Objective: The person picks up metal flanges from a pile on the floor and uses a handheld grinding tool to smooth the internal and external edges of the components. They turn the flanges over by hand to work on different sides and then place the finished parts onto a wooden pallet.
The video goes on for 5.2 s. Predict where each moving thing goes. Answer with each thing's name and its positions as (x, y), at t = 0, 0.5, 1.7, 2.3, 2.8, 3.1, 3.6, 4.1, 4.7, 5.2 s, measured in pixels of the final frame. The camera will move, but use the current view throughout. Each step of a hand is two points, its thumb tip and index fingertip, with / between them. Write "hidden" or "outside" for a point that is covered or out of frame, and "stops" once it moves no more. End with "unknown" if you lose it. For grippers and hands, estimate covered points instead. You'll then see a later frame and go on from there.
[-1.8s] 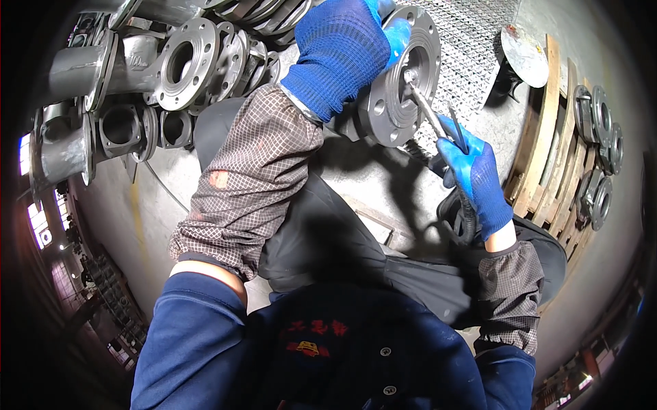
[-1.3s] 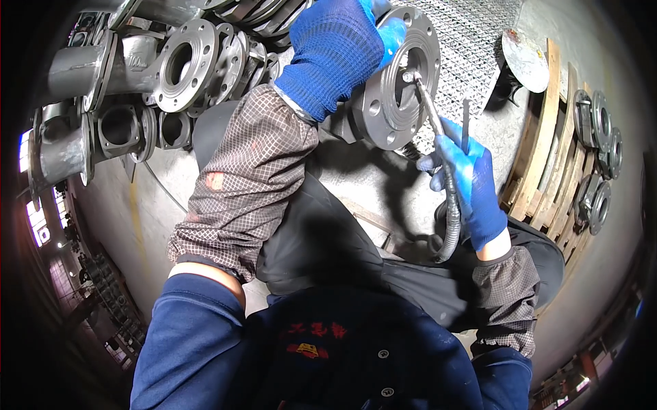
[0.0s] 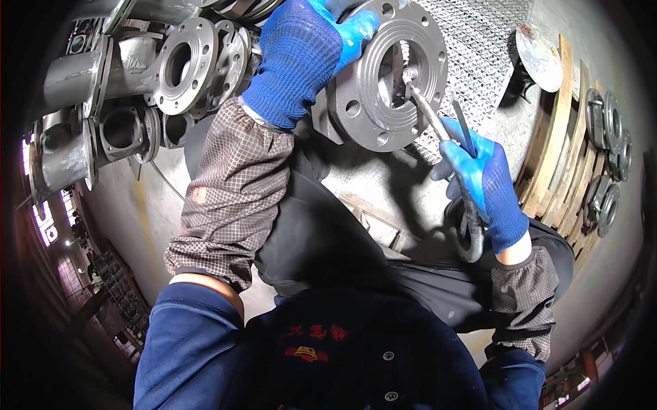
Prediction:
grey flanged metal valve body: (384, 78) (386, 81) (382, 81) (385, 82) (392, 88) (389, 90) (389, 86) (386, 86) (408, 88) (378, 77)
handheld pencil grinder with hose: (434, 120) (432, 122) (425, 106) (424, 104) (452, 120) (460, 119) (455, 112) (454, 111) (507, 104) (506, 85)
thin flat metal file: (463, 127) (464, 134) (436, 78) (430, 66) (489, 108) (508, 119) (502, 129) (501, 130) (549, 134) (558, 121)
left hand: (385, 20)/(369, 1) (392, 25)/(382, 5) (391, 7)/outside (397, 15)/(391, 0) (399, 25)/(390, 10) (404, 22)/(394, 8) (400, 17)/(390, 7) (399, 20)/(390, 9) (422, 43)/(407, 27) (353, 27)/(361, 5)
right hand: (449, 143)/(443, 126) (443, 146)/(440, 128) (439, 104)/(439, 109) (437, 110)/(431, 102) (478, 137)/(468, 124) (487, 144)/(478, 125) (483, 144)/(476, 121) (485, 143)/(478, 118) (514, 136)/(504, 123) (525, 124)/(503, 109)

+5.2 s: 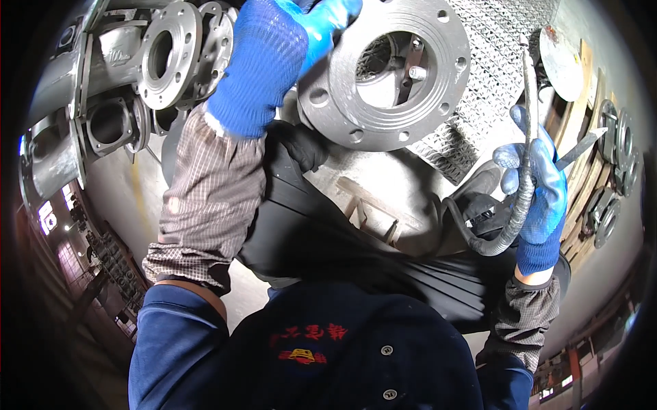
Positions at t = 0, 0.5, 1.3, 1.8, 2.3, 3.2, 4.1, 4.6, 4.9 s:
grey flanged metal valve body: (384, 74) (384, 48) (384, 48) (397, 58) (410, 112) (413, 70) (389, 82) (395, 78) (392, 75)
handheld pencil grinder with hose: (531, 97) (481, 126) (515, 24) (527, 44) stops
thin flat metal file: (580, 149) (532, 129) (517, 66) (509, 44) (543, 72) (497, 82) (495, 49) (491, 28) (497, 20)
left hand: (357, 12)/outside (459, 104)/(468, 96) outside (344, 6)/(367, 10) (359, 29)/(379, 42) (400, 59)/(364, 20) (342, 21)/(362, 16) outside outside
right hand: (545, 146)/(522, 119) (505, 153)/(459, 160) (502, 45)/(508, 61) (486, 48)/(474, 66) (509, 81)/(493, 81) (476, 85)/(456, 75) (460, 73)/(449, 75) (466, 44)/(443, 61) (461, 54)/(456, 42)

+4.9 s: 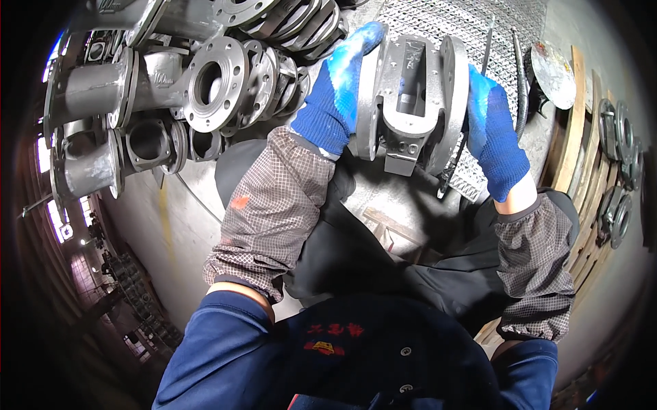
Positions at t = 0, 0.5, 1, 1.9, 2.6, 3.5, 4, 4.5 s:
grey flanged metal valve body: (411, 102) (422, 121) (444, 142) (457, 125) (421, 125) (424, 99) (431, 111) (432, 131)
thin flat metal file: (488, 49) (511, 110) (508, 166) (531, 114) (492, 96) (491, 64) (502, 100) (505, 98)
left hand: (373, 30)/(395, 29) (404, 89)/(411, 87) (422, 145)/(402, 95) (450, 82)/(458, 60) (400, 87)/(416, 73) (375, 47)/(399, 42) (393, 73)/(402, 71) (408, 88)/(415, 70)
right hand: (463, 84)/(457, 74) (480, 125)/(470, 117) (484, 186)/(473, 164) (490, 149)/(486, 122) (475, 106)/(457, 111) (476, 75)/(458, 84) (485, 103)/(464, 98) (483, 108)/(462, 107)

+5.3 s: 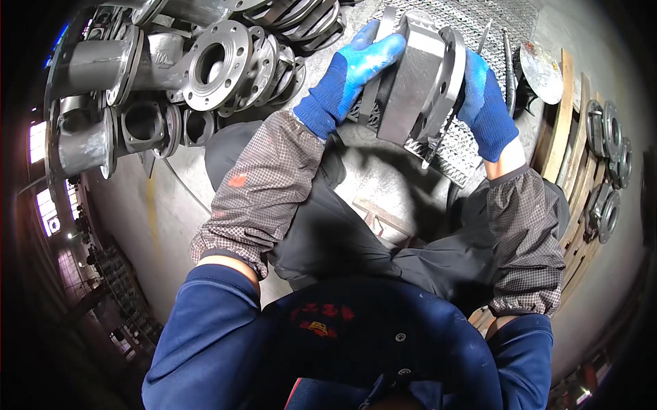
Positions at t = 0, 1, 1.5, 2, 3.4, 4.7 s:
grey flanged metal valve body: (413, 80) (415, 92) (397, 93) (393, 83) (399, 89) (393, 85)
thin flat metal file: (483, 39) (490, 68) (466, 55) (464, 48) (468, 50) hidden
left hand: (398, 50)/(391, 24) (385, 45)/(382, 41) (360, 30)/(387, 44) (358, 14)/(374, 20) (384, 33)/(390, 20) (437, 53)/(394, 37)
right hand: (447, 79)/(451, 49) (472, 78)/(455, 76) (436, 95)/(437, 65) (436, 89)/(439, 61) (437, 74)/(434, 59) (513, 87)/(526, 98)

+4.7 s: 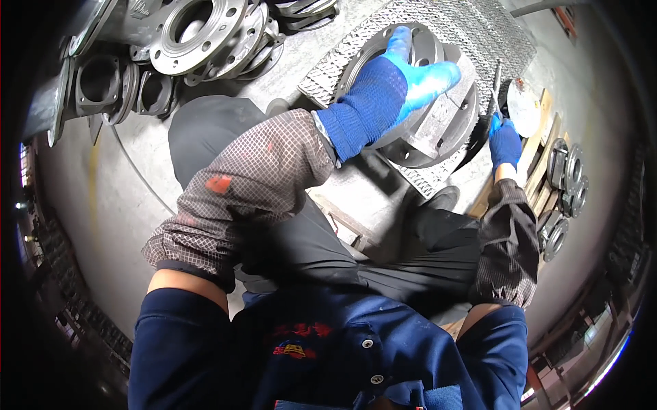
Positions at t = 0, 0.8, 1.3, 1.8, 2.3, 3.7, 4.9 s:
grey flanged metal valve body: (416, 97) (400, 98) (400, 98) (400, 98) (390, 70) (401, 114) (414, 112)
handheld pencil grinder with hose: (496, 87) (534, 100) (377, 99) (416, 114) (452, 111) (459, 152) (486, 189)
thin flat metal file: hidden (553, 198) (514, 182) (454, 161) (484, 149) (500, 177) (542, 199)
left hand: (459, 77)/(406, 41) (412, 20)/(389, 26) (419, 88)/(431, 120) (439, 122)/(453, 125) outside/(374, 13) (449, 72)/(421, 49) (465, 87)/(421, 58)
right hand: (493, 113)/(501, 125) (516, 171)/(512, 150) (393, 172)/(402, 151) (437, 162)/(387, 191) (456, 147)/(432, 124) (527, 178)/(505, 145) (509, 220)/(502, 200)

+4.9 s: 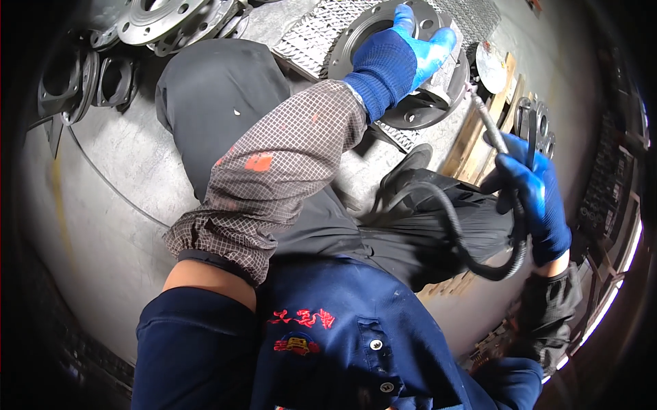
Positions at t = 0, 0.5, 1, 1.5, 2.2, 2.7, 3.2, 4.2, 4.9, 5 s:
grey flanged metal valve body: (406, 64) (409, 66) (411, 68) (409, 69) (410, 67) (408, 67) (413, 62) (453, 71) stops
handheld pencil grinder with hose: (489, 125) (467, 145) (472, 143) (470, 144) (477, 132) (477, 147) (507, 105) (457, 120) stops
thin flat metal file: (532, 138) (507, 148) (511, 150) (506, 147) (509, 137) (503, 145) (535, 127) (485, 152) (481, 142) (484, 142)
left hand: (451, 43)/(402, 19) (450, 50)/(410, 22) (441, 71)/(463, 52) (448, 76)/(466, 52) (453, 52)/(420, 28) (453, 52)/(415, 26) (444, 37)/(408, 20) (454, 54)/(450, 27) (456, 56)/(446, 29) (459, 57)/(449, 31)
right hand: (506, 156)/(493, 142) (485, 168)/(470, 160) (487, 173)/(474, 164) (487, 174)/(474, 163) (492, 163)/(481, 156) (500, 169)/(489, 158) (514, 133)/(505, 115) (472, 160)/(461, 130) (472, 156)/(456, 131) (472, 155)/(456, 131)

